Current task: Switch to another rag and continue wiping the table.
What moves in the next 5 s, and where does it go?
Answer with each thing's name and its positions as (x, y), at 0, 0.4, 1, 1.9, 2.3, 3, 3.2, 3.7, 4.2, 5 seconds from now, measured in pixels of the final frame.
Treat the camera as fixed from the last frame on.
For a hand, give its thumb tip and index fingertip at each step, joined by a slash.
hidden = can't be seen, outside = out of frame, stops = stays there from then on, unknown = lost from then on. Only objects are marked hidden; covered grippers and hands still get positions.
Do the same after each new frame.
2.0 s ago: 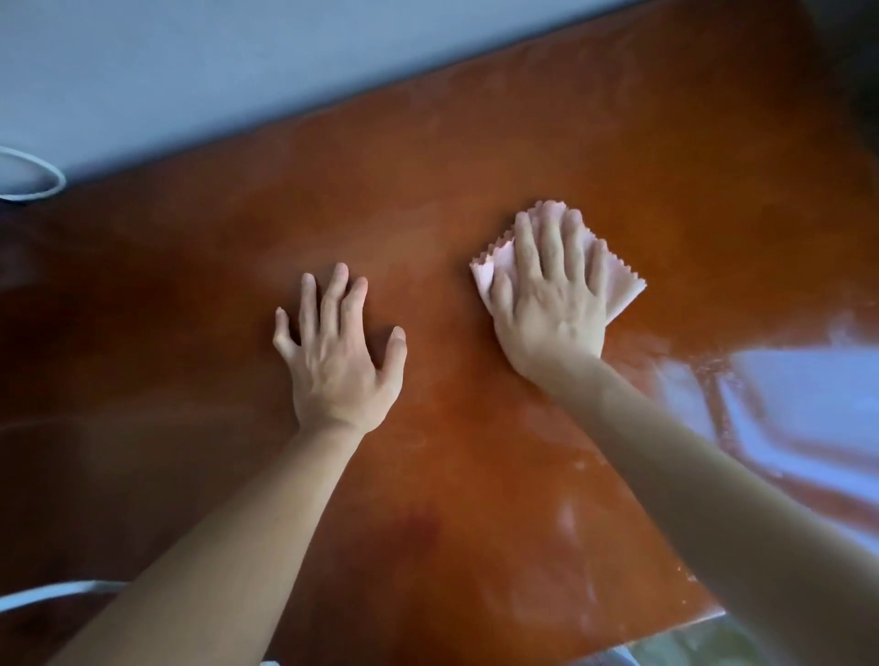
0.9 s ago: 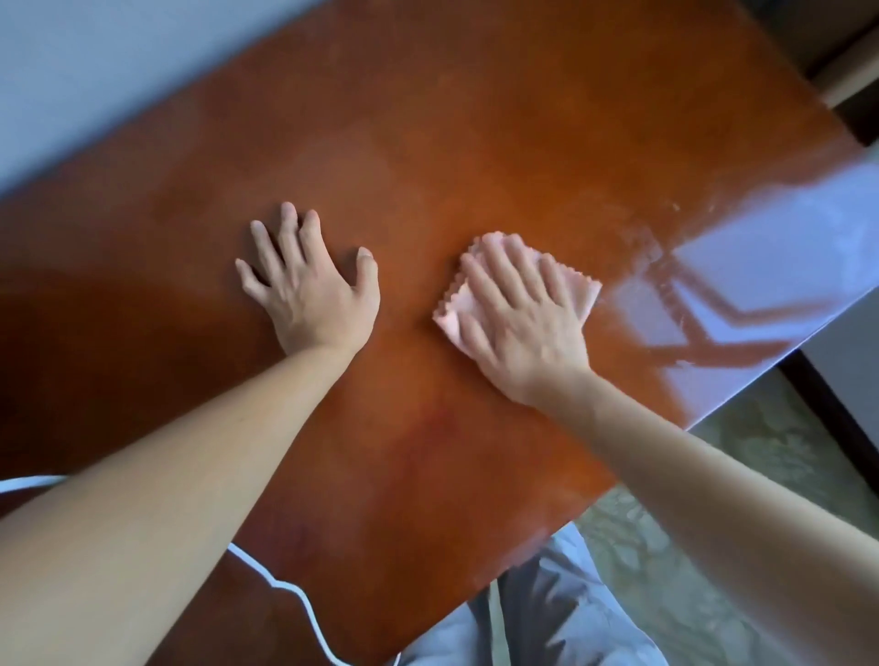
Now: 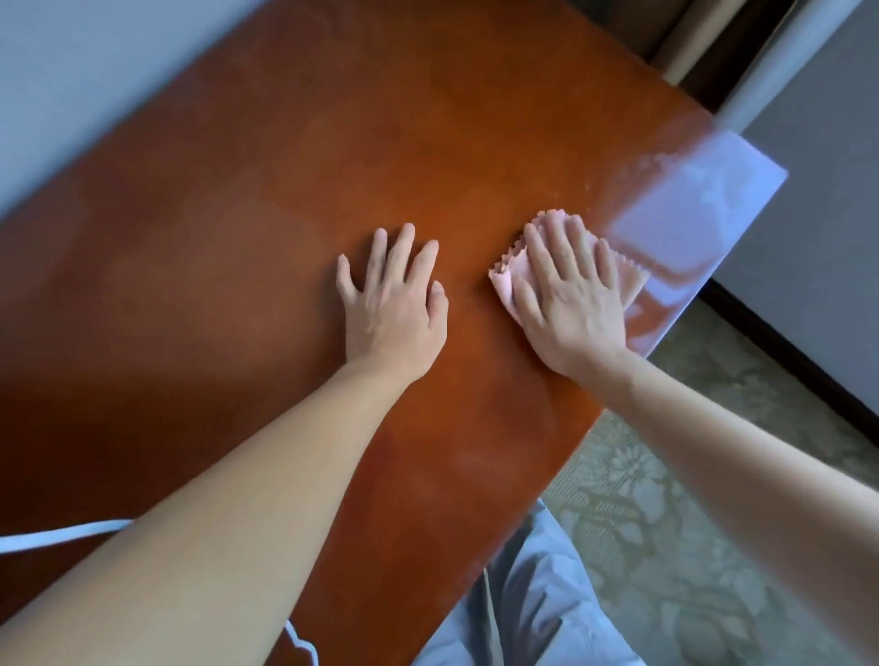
pink rag with zigzag edges: (566, 271) (517, 388) (545, 358) (600, 244) (641, 234) (653, 208) (556, 267) (523, 191) (521, 137) (425, 173)
right hand: (518, 278)/(535, 229) (477, 416)/(469, 354) (501, 377)/(498, 324) (554, 239)/(577, 198) (597, 240)/(605, 198) (608, 201)/(623, 164) (513, 282)/(518, 235) (480, 203)/(487, 158) (478, 148)/(476, 108) (394, 202)/(374, 169)

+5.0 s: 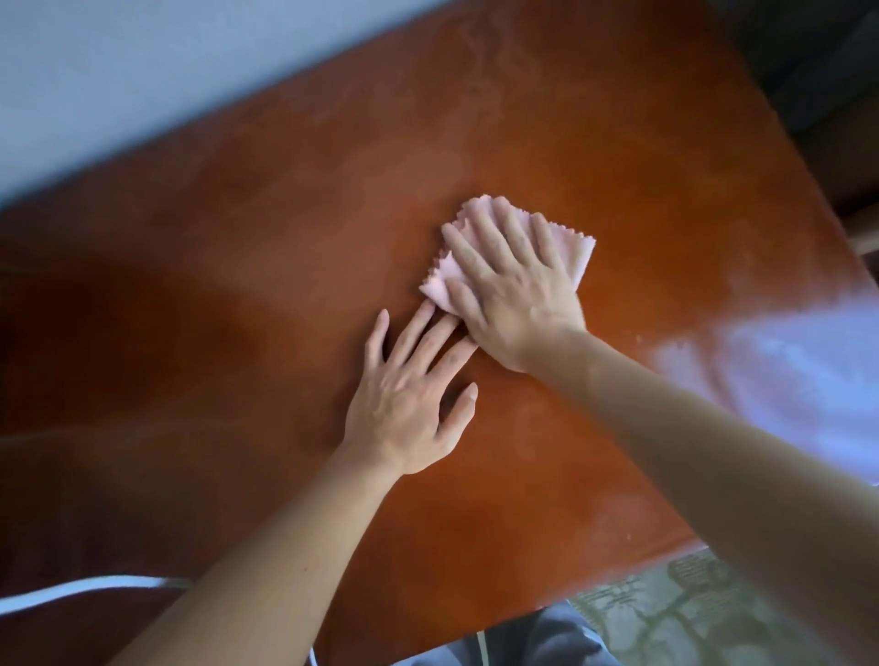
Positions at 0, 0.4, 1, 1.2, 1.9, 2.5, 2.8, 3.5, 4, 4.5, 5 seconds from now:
pink rag with zigzag edges: (505, 257) (555, 173) (590, 118) (518, 133) (367, 140) (269, 173) (400, 97) (556, 45) outside outside (660, 49)
left hand: (469, 380)/(470, 330) (468, 382)/(472, 329) (450, 316)/(451, 274) (443, 272)/(437, 228) (442, 278)/(434, 245) unknown
right hand: (456, 279)/(459, 228) (498, 176)/(518, 129) (534, 119)/(553, 81) (465, 129)/(488, 89) (320, 154)/(318, 112) (233, 174)/(240, 129) (354, 108)/(352, 66) (508, 54)/(508, 15) (575, 5)/outside (586, 5)/outside (611, 52)/(612, 12)

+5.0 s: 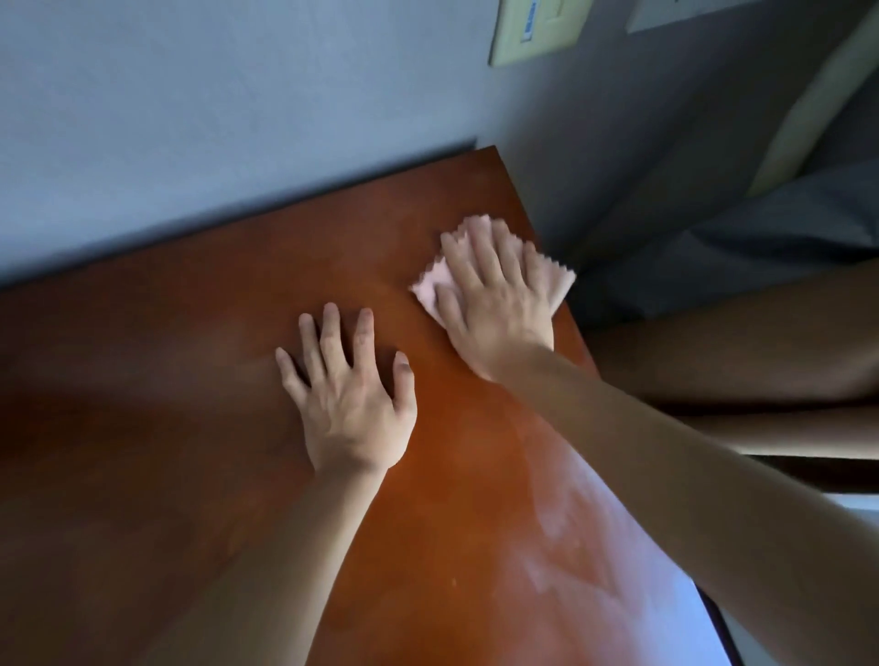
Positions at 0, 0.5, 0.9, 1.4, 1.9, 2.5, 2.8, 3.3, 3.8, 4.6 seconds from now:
pink rag with zigzag edges: (492, 277) (476, 275) (468, 220) (500, 277) (520, 386) (505, 400) (439, 275) (456, 267) (469, 404) (590, 465)
left hand: (393, 355)/(356, 315) (396, 355)/(359, 315) (397, 353)/(360, 314) (396, 353)/(360, 312) (395, 352)/(358, 312) (390, 366)/(364, 317) (344, 474)/(315, 425) (340, 480)/(315, 429) (347, 479)/(315, 429) (508, 570)/(504, 505)
right hand: (444, 280)/(452, 233) (433, 281)/(437, 233) (422, 222)/(428, 179) (453, 279)/(461, 232) (469, 394)/(477, 342) (454, 409)/(461, 354) (388, 280)/(400, 231) (406, 273)/(411, 227) (418, 426)/(413, 369) (538, 460)/(560, 400)

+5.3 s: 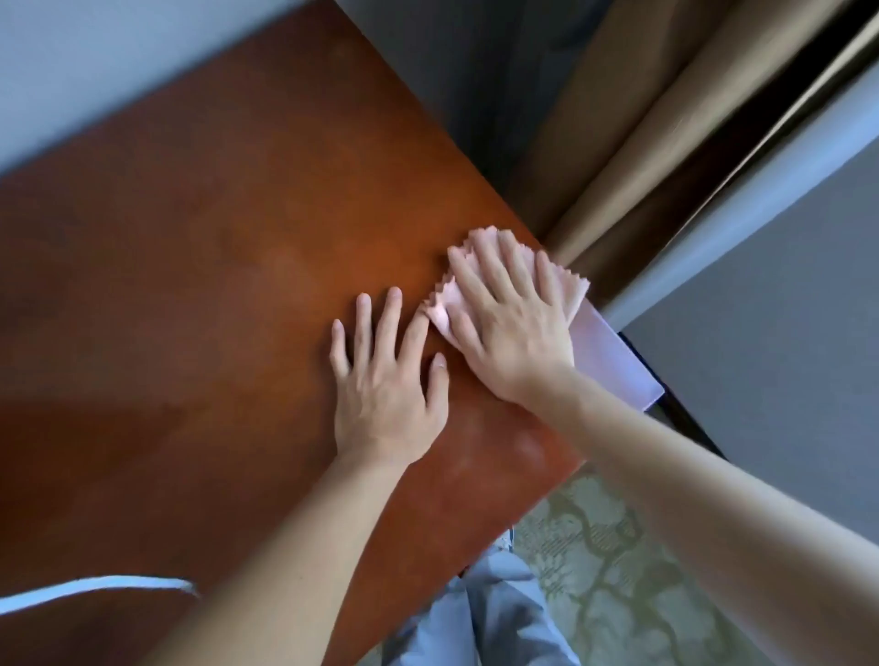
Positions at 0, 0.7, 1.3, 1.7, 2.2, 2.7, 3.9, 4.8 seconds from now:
pink rag with zigzag edges: (504, 291) (602, 382) (536, 368) (422, 410) (272, 409) (166, 310) (239, 532) (259, 557)
left hand: (432, 356)/(416, 308) (434, 356)/(414, 305) (423, 358)/(411, 308) (311, 397)/(307, 352) (134, 433)/(120, 386) (138, 432)/(125, 388) (149, 435)/(123, 385) (116, 556)/(119, 505)
right hand: (457, 301)/(463, 250) (555, 393)/(553, 338) (488, 377)/(496, 321) (365, 426)/(375, 367) (221, 446)/(221, 385) (101, 342)/(113, 288) (176, 551)/(197, 481) (201, 609)/(201, 535)

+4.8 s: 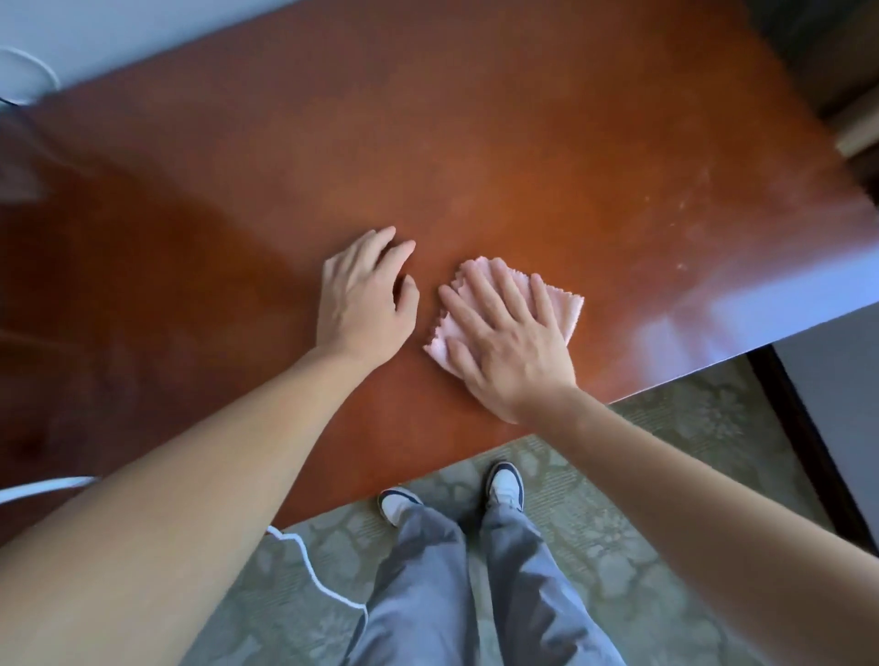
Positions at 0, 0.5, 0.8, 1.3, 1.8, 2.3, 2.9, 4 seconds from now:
pink rag with zigzag edges: (503, 319) (369, 392) (241, 416) (127, 372) (138, 408) (110, 457) (184, 447) (81, 415)
left hand: (400, 280)/(405, 246) (240, 400)/(252, 370) (115, 465)/(127, 435) (8, 521)/outside (12, 526)/(2, 483) (15, 523)/(6, 485) (16, 526)/(8, 487) (23, 523)/(9, 487)
right hand: (455, 339)/(454, 293) (323, 404)/(335, 349) (194, 432)/(209, 373) (82, 390)/(93, 333) (99, 433)/(110, 371) (69, 490)/(76, 430) (139, 469)/(160, 405) (29, 428)/(49, 371)

